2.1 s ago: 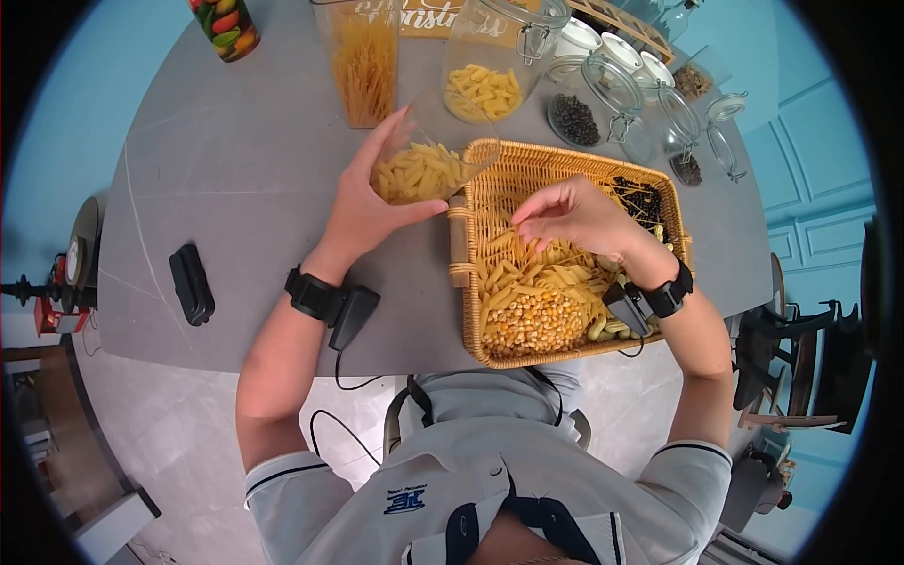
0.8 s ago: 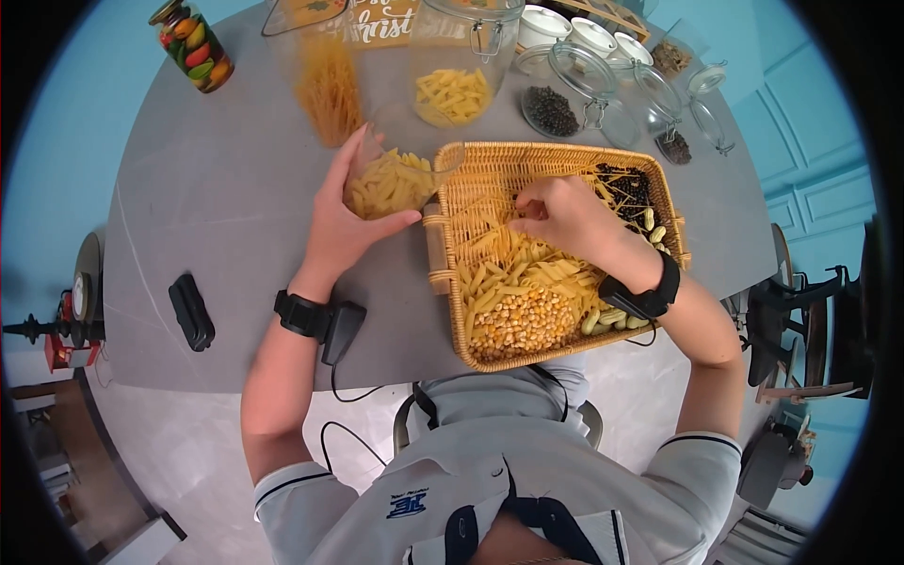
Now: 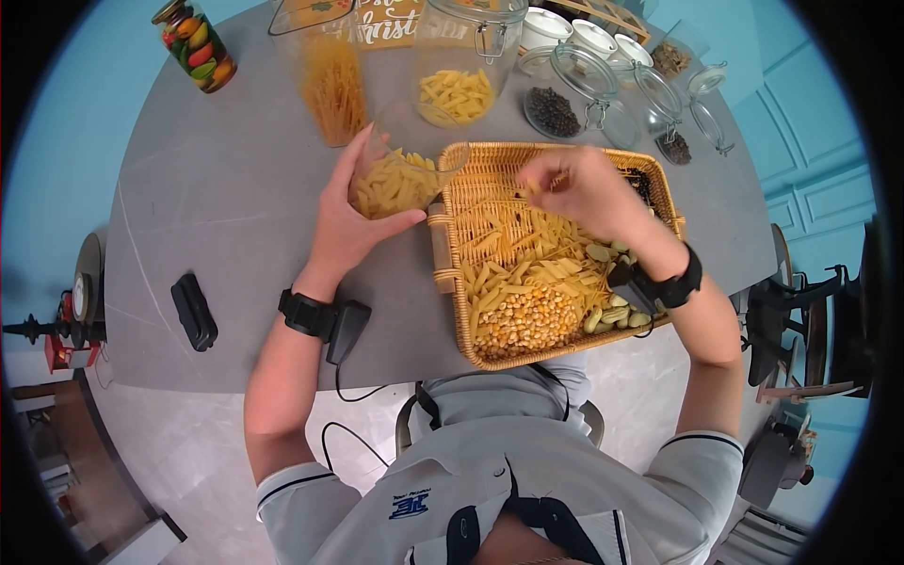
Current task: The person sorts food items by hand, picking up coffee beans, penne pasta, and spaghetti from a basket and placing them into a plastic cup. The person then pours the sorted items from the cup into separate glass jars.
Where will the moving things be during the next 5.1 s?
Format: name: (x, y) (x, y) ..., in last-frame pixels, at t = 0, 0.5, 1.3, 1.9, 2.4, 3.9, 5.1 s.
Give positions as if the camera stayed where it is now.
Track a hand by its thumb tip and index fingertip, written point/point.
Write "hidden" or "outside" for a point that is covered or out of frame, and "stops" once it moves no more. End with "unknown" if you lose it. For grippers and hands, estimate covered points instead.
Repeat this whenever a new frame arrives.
clear plastic cup: (404, 165) (406, 161) (405, 165) (405, 165) (406, 165) (452, 150) (533, 124)
batch of penne pasta: (395, 185) (396, 182) (394, 183) (395, 183) (395, 184) (429, 173) (508, 138)
right hand: (530, 198)/(524, 182) (457, 112)/(447, 103) (536, 221)/(542, 217) (545, 238)/(540, 224) (557, 243)/(548, 230) (507, 135)/(492, 105) (593, 241)/(580, 220)

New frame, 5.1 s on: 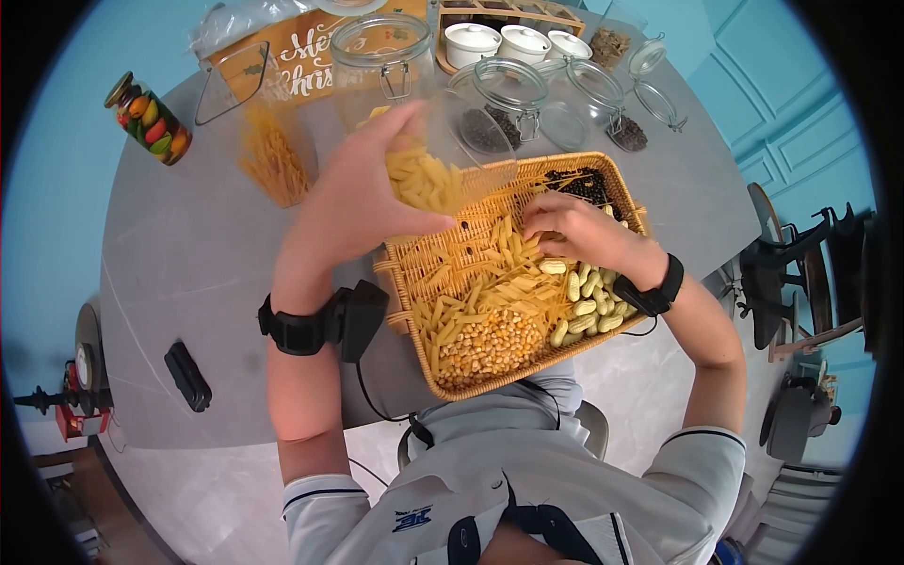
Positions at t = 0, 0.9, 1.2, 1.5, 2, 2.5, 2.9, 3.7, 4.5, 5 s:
clear plastic cup: (445, 160) (449, 172) (455, 175) (460, 180) (452, 181) (448, 182) (444, 180) (444, 184) stops
batch of penne pasta: (422, 179) (429, 188) (436, 195) (441, 201) (437, 199) (435, 199) stops
left hand: (445, 222)/(420, 108) (454, 227)/(421, 113) (462, 232)/(433, 121) (462, 239)/(442, 126) (456, 240)/(440, 125) (451, 242)/(433, 123) stops
right hand: (546, 254)/(529, 235) (549, 239)/(537, 228) (557, 157)/(549, 143) (514, 165)/(499, 148) (513, 243)/(495, 220) (513, 249)/(503, 232) (514, 240)/(506, 229) (524, 185)/(525, 173) (512, 251)/(501, 239) (542, 238)/(536, 227)

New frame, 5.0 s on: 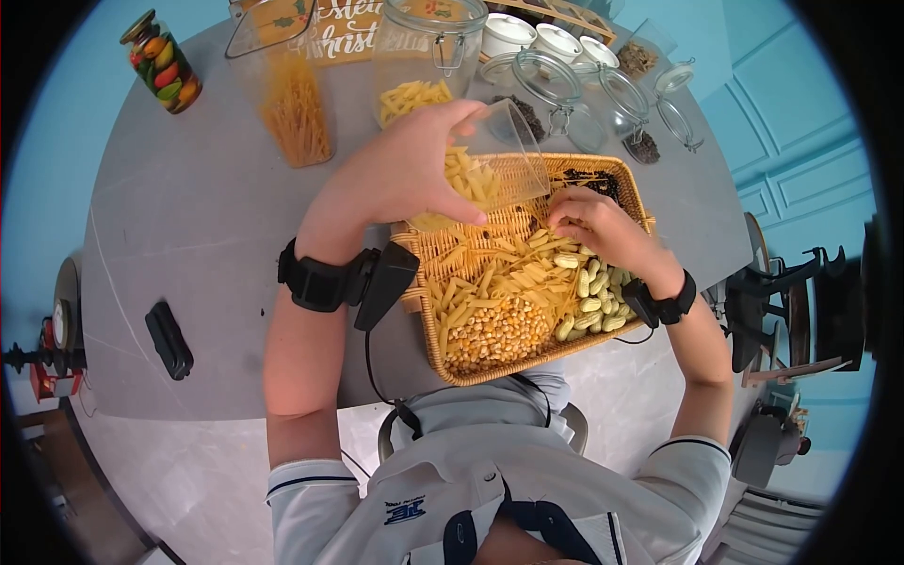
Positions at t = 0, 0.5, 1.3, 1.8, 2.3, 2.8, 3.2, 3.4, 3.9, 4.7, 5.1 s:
clear plastic cup: (482, 165) (484, 168) (484, 173) (484, 176) (490, 184) (491, 179) (490, 182) stops
batch of penne pasta: (466, 179) (466, 182) (465, 185) (465, 188) (476, 195) (480, 193) (479, 195) stops
right hand: (560, 232)/(556, 220) (555, 235)/(550, 214) (557, 231)/(553, 214) (575, 186)/(567, 179) (548, 157)/(519, 151) (582, 217)/(581, 197) (571, 222)/(572, 208) (570, 215)/(570, 203) (577, 194)/(573, 178) (547, 179)/(530, 156) (563, 200)/(553, 190)

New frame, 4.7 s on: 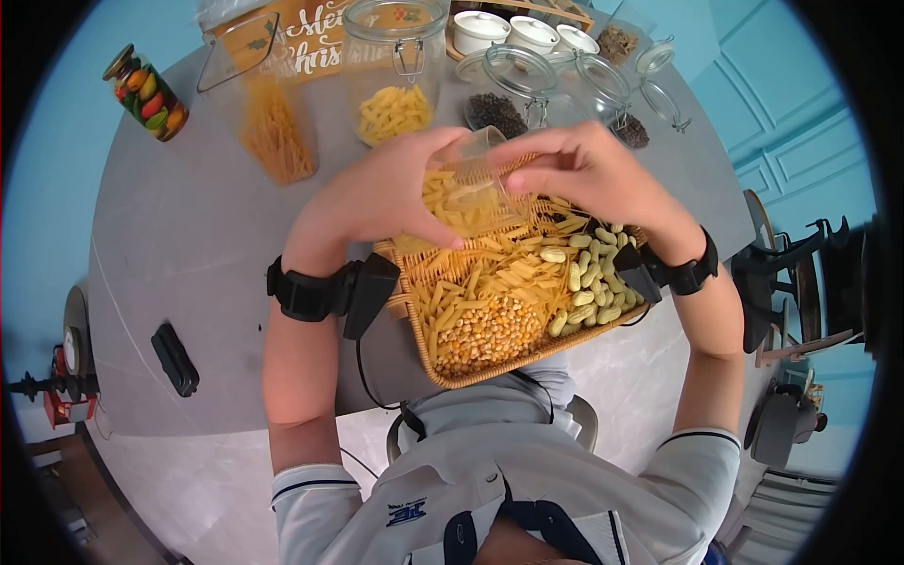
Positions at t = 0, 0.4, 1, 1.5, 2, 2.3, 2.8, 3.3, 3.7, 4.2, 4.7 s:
clear plastic cup: (465, 191) (459, 189) (457, 190) (456, 189) (454, 189) (457, 191) (484, 152) (560, 63) outside outside outside
batch of penne pasta: (453, 203) (458, 203) (455, 202) (455, 202) (455, 201) (456, 203) (484, 167) (564, 86) (524, 8) outside outside
right hand: (518, 175)/(500, 154) (548, 194)/(536, 184) (550, 195)/(544, 180) (553, 196)/(552, 187) (556, 202)/(553, 189) (547, 184)/(540, 167) (508, 230)/(530, 95) (535, 101)/(582, 17) (512, 30)/outside (486, 12)/outside (479, 6)/outside

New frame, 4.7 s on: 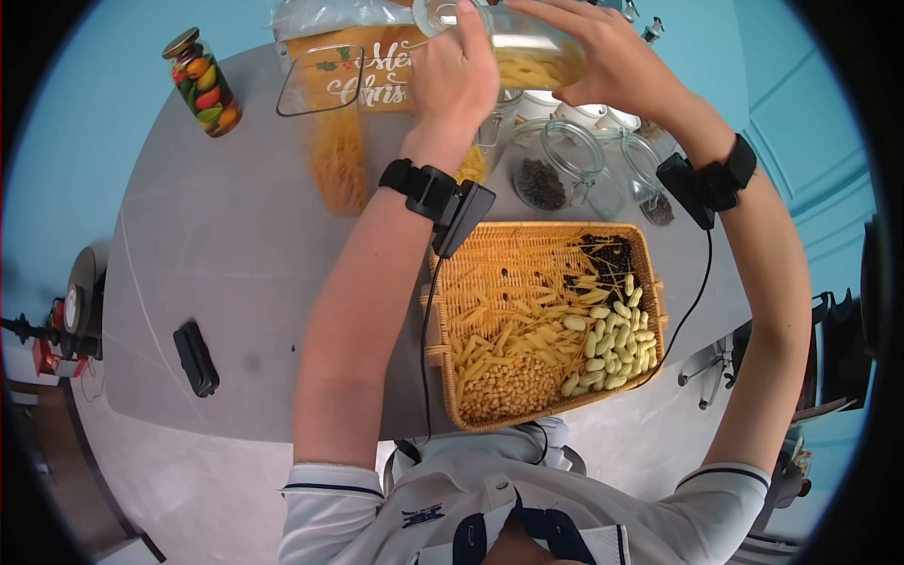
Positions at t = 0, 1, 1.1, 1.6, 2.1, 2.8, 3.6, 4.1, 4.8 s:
clear plastic cup: (525, 51) (526, 38) (525, 39) (573, 153) (490, 195) (465, 219) (478, 226) (480, 231) (489, 244)
batch of penne pasta: (534, 68) (462, 169) stops
few dark coffee beans: hidden hidden hidden hidden (513, 283) (508, 276) (526, 264) (538, 256) (579, 264)
left hand: (462, 5)/(472, 46) (453, 15)/(454, 48) (447, 14)/(461, 34) (600, 214)/(522, 70) (517, 254)/(472, 132) (475, 265)/(460, 149) (479, 279)/(478, 162) (477, 279)/(480, 166) (481, 295)/(499, 185)
right hand: (559, 94)/(512, 3) (571, 47)/(513, 0) (573, 43)/outside (574, 220)/(589, 90) (557, 315)/(552, 296) (512, 307)/(508, 296) (512, 277)/(505, 265) (546, 248)/(530, 246) (588, 255)/(572, 253)

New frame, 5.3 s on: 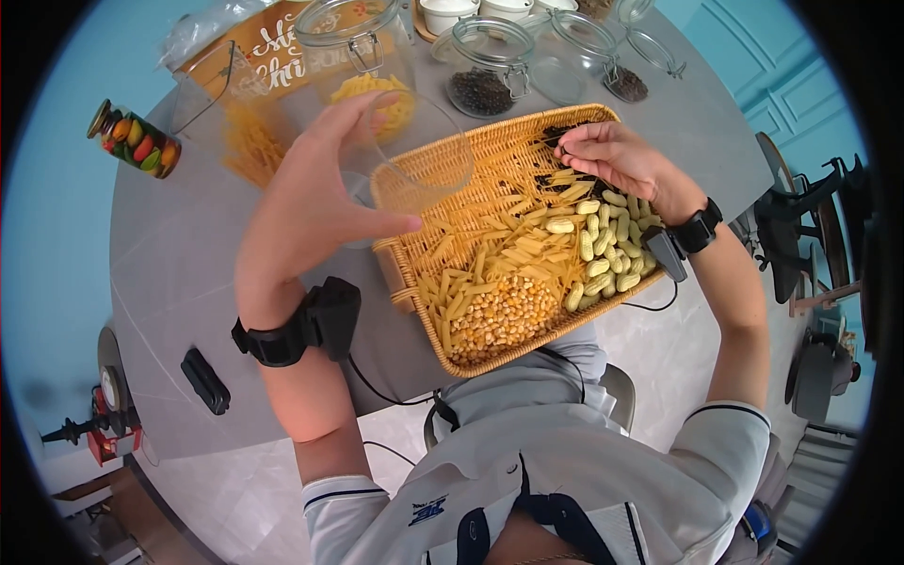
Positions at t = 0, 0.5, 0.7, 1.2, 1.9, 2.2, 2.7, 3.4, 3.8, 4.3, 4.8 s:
clear plastic cup: (403, 161) (457, 178) (463, 180) (462, 182) (463, 183) (463, 183) (463, 184) (459, 184) (460, 183) (463, 183) (438, 171)
few dark coffee beans: (562, 150) (566, 159) (565, 161) (569, 178) (572, 176) (572, 181) (567, 176) (559, 168) (564, 179) (507, 154) (415, 209)
left hand: (412, 223)/(394, 97) (455, 243)/(453, 116) (460, 245)/(458, 120) (452, 248)/(456, 120) (460, 248)/(460, 123) unknown
right hand: (571, 142)/(559, 141) (581, 162)/(565, 135) (581, 166)/(565, 139) (559, 147)/(540, 149) (576, 166)/(538, 156) (575, 175)/(539, 159) (568, 160)/(553, 163) (569, 169)/(548, 154) (566, 183)/(549, 159) (517, 163)/(485, 143) (502, 194)/(488, 187)

